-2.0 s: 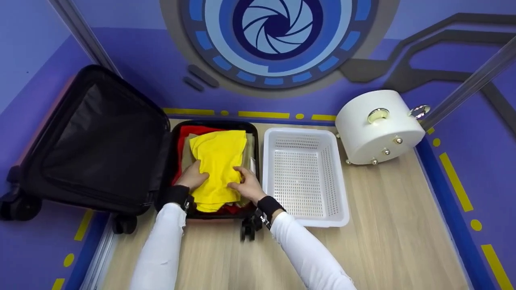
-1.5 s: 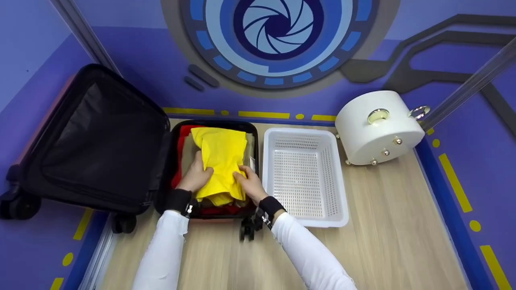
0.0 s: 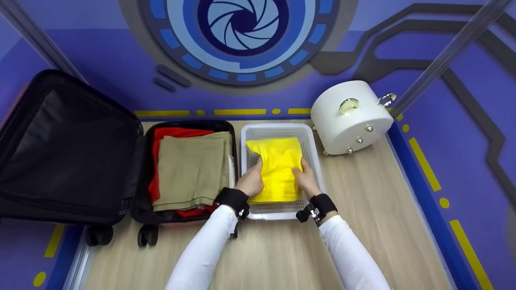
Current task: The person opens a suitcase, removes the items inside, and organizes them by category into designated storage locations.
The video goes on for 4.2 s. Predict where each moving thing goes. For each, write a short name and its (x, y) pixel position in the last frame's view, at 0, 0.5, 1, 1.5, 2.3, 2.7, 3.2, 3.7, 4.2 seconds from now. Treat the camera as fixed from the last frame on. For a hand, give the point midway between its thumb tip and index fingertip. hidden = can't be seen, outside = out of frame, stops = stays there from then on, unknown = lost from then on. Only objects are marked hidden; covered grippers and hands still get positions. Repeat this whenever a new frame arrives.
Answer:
yellow folded shirt: (277, 168) (281, 172) (279, 174) (278, 174) (258, 175) stops
left hand: (263, 170) (268, 181) (269, 208) (271, 206) (196, 165) (175, 181) (173, 183) (174, 183) (176, 188)
right hand: (300, 164) (301, 172) (294, 194) (295, 199) (239, 173) (216, 184) (213, 177) (218, 171) (219, 172)

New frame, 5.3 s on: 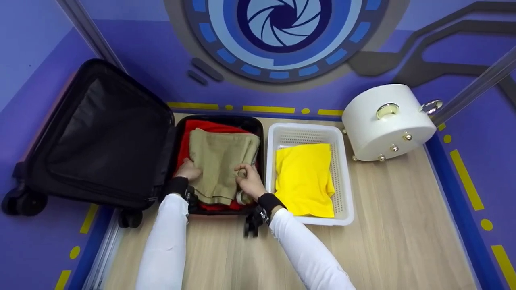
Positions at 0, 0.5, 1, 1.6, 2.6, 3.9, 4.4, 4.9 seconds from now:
khaki folded garment: (221, 164) (221, 164) (224, 151) (276, 144) (307, 177) stops
left hand: (196, 168) (197, 158) (201, 137) (248, 142) (288, 181) (291, 199) (238, 155) (199, 159)
right hand: (238, 176) (238, 170) (247, 152) (306, 147) (330, 178) (315, 195) (274, 169) (242, 173)

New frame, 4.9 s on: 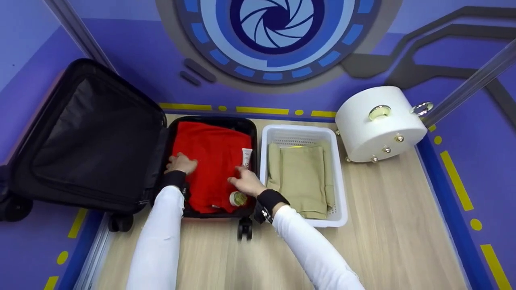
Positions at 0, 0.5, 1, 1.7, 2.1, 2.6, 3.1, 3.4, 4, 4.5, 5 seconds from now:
red folded garment: (210, 165) (212, 165) (213, 165) (206, 164) (206, 166) (206, 170) (208, 172) (210, 168) (222, 155) (260, 144) (303, 164)
left hand: (192, 161) (187, 171) (195, 171) (178, 160) (182, 162) (186, 175) (187, 170) (188, 160) (199, 145) (236, 139) (280, 157)
right hand: (235, 175) (231, 177) (234, 173) (228, 174) (236, 170) (233, 178) (232, 178) (235, 165) (250, 148) (290, 137) (333, 151)

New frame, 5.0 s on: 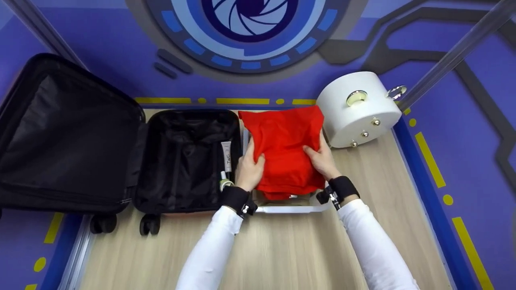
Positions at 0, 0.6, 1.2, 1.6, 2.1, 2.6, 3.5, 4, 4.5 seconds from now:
red folded garment: (284, 151) (285, 163) (281, 160) (281, 162) (283, 165) (284, 164) (286, 151) stops
white plastic basket: (288, 171) (288, 171) (288, 171) (288, 171) (288, 171) (288, 171) (286, 163) (283, 148) (281, 138)
left hand: (262, 147) (266, 165) (273, 195) (268, 175) (263, 147) (263, 156) (250, 212) stops
right hand: (314, 137) (313, 156) (299, 196) (303, 174) (301, 161) (299, 169) (280, 210) (279, 192) (277, 181)

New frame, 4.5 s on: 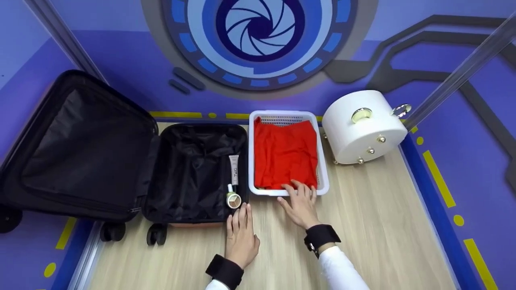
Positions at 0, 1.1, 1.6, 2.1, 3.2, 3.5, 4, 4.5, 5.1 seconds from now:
white round cosmetics organizer: (364, 127) (362, 127) (364, 134) (371, 147) (380, 208) (380, 209) (380, 209) (381, 210) (386, 209)
left hand: (256, 224) (255, 222) (254, 222) (255, 222) (259, 221) (286, 218) (348, 221) (368, 221) (346, 232)
right hand: (283, 195) (403, 107) (395, 124) (403, 141) (420, 217) (404, 208) (389, 198) stops

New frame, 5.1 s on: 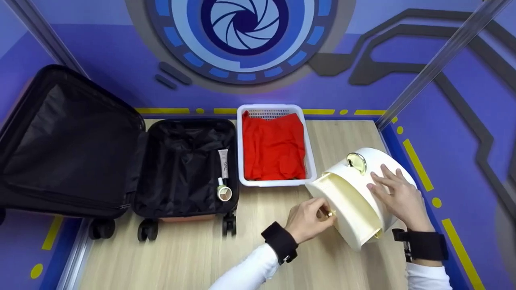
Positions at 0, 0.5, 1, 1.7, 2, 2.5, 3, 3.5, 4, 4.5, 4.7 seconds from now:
round concealer compact: (225, 193) (225, 193) (225, 193) (226, 194) (225, 195) (232, 158) (300, 172) (349, 204) hidden hidden hidden
left hand: (333, 217) (326, 224) (273, 183) (230, 191) (229, 194) (240, 159) (308, 176) (355, 208) (346, 212) (351, 208) (351, 197)

